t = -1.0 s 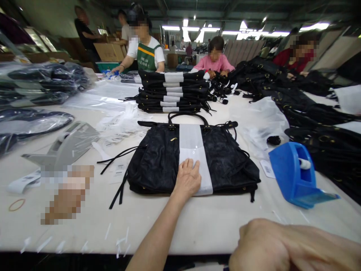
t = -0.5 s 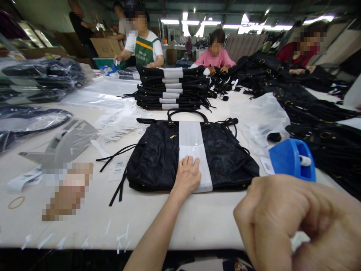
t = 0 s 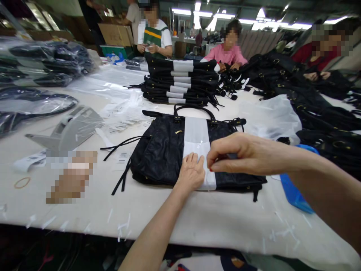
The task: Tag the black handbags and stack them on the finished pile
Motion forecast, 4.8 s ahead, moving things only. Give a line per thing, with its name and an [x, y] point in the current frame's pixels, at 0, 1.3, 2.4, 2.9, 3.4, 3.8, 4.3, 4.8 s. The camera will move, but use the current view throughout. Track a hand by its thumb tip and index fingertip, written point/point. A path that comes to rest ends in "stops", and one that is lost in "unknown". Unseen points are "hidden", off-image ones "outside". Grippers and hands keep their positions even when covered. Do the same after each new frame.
black handbag with white wrap band: [196, 152] [196, 152] [196, 152] [196, 152] [196, 152] [198, 153] [202, 178] [199, 166]
small piece of clear tape: [210, 170] [194, 137] [190, 147] hidden hidden hidden hidden hidden
right hand: [215, 169]/[209, 174] [193, 134]/[193, 133] [195, 157]/[188, 156] [195, 148]/[195, 138] [206, 189]/[204, 170] [204, 180]/[199, 171] [207, 226]/[207, 209] [196, 116]/[195, 109]

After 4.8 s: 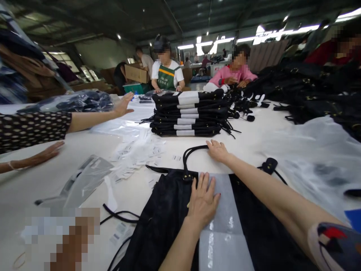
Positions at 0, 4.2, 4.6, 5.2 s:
black handbag with white wrap band: [221, 226] hidden [218, 227] outside
white paper tag strip: hidden [122, 155] [154, 180] [242, 248]
right hand: [209, 152]/[207, 144] [116, 150]/[117, 148] unknown

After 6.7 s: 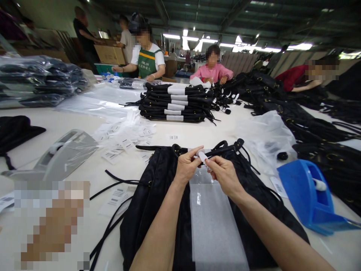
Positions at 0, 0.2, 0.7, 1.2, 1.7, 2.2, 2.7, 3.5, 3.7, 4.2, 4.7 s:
left hand: [203, 158]/[203, 147] [204, 159]/[204, 148] [203, 160]/[205, 149] [204, 161]/[206, 151] [204, 161]/[206, 152] [202, 163]/[211, 157] [199, 163]/[201, 161] [201, 164]/[200, 161] [204, 162]/[205, 154] [207, 158]/[206, 163] [209, 150]/[208, 144]
right hand: [207, 160]/[208, 168] [208, 159]/[211, 168] [206, 159]/[208, 166] [206, 157]/[208, 164] [206, 158]/[209, 166] [212, 152]/[211, 154] [205, 154]/[205, 157] [204, 142]/[204, 145] [205, 139]/[202, 140] [204, 154]/[199, 161] [213, 139]/[207, 138]

